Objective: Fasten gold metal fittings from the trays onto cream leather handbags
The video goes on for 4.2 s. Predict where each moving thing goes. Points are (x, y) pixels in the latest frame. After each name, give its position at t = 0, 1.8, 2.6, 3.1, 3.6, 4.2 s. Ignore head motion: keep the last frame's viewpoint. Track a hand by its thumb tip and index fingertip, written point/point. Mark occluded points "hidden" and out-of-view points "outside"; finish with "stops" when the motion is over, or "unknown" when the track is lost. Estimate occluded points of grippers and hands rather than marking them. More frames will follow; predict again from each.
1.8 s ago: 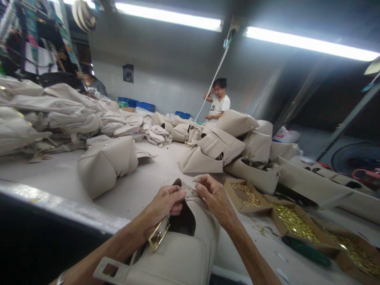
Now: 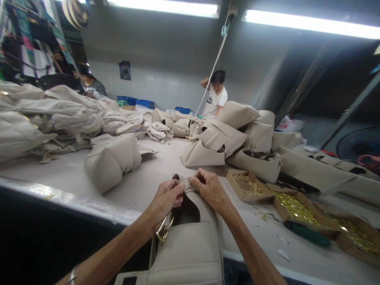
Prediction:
cream leather handbag with flap and strap: (187, 241) (188, 220) (204, 210) (209, 205) (193, 208) (189, 203)
left hand: (191, 182)/(182, 189) (223, 128)/(216, 133) (174, 212)/(189, 206) (173, 205)/(183, 204) (147, 212)/(162, 192) (142, 198)/(154, 181)
right hand: (190, 178)/(195, 184) (214, 164)/(208, 177) (270, 271)/(257, 281) (196, 243)/(196, 249) (160, 199)/(160, 209) (190, 196)/(189, 200)

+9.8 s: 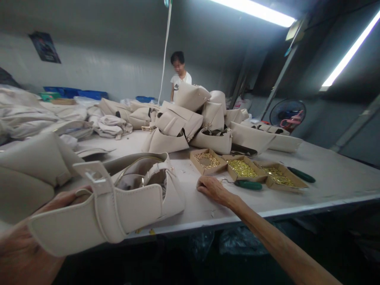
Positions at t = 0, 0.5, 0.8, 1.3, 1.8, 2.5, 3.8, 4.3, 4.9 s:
cream leather handbag with flap and strap: hidden hidden (103, 215) (101, 218) (106, 215) (101, 220) (118, 214) (118, 210) (124, 208)
small gold metal fitting: hidden (176, 148) (73, 188) (70, 201) (82, 196) hidden hidden hidden hidden
right hand: (199, 187)/(199, 189) (175, 152)/(178, 155) (75, 183)/(89, 190) (58, 204)/(90, 202) (77, 196)/(97, 199) (87, 194)/(89, 194) (84, 192)/(94, 198) (62, 209)/(70, 213) (71, 216)/(57, 224)

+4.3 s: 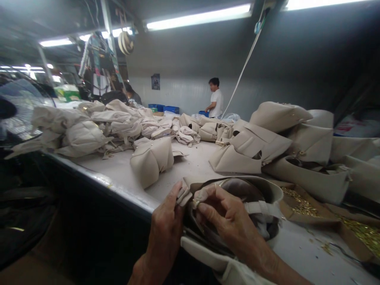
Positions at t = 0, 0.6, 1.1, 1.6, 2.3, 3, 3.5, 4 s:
cream leather handbag with flap and strap: (232, 226) (232, 226) (224, 223) (228, 225) (229, 225) (229, 225) (226, 229) (199, 226)
left hand: (181, 202)/(182, 184) (176, 190)/(181, 184) (175, 194)/(181, 188) (178, 195)/(182, 189) (182, 194)/(181, 187) (184, 195)/(183, 188) (193, 203)/(188, 188) (207, 169)/(206, 158)
right hand: (198, 204)/(200, 209) (189, 209)/(187, 212) (184, 207)/(179, 208) (187, 206)/(181, 208) (188, 203)/(194, 208) (189, 204)/(199, 209) (194, 203)/(205, 206) (239, 176)/(245, 163)

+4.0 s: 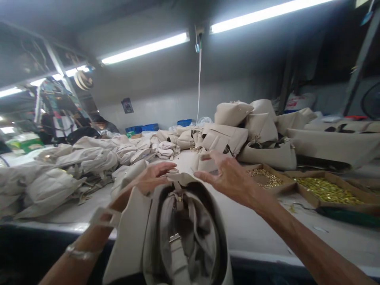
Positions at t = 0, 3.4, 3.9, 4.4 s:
cream leather handbag with flap and strap: (178, 234) hidden hidden (196, 230)
right hand: (193, 177)/(199, 164) (257, 182)/(259, 180) (253, 177)/(255, 176) (237, 209)/(236, 210)

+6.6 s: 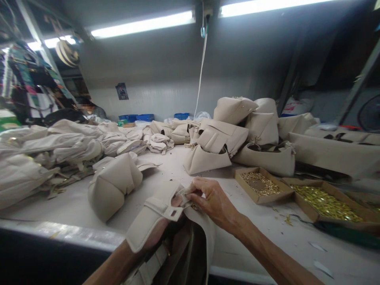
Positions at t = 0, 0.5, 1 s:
right hand: (189, 195)/(189, 200) (185, 195)/(190, 195) (188, 192)/(188, 191)

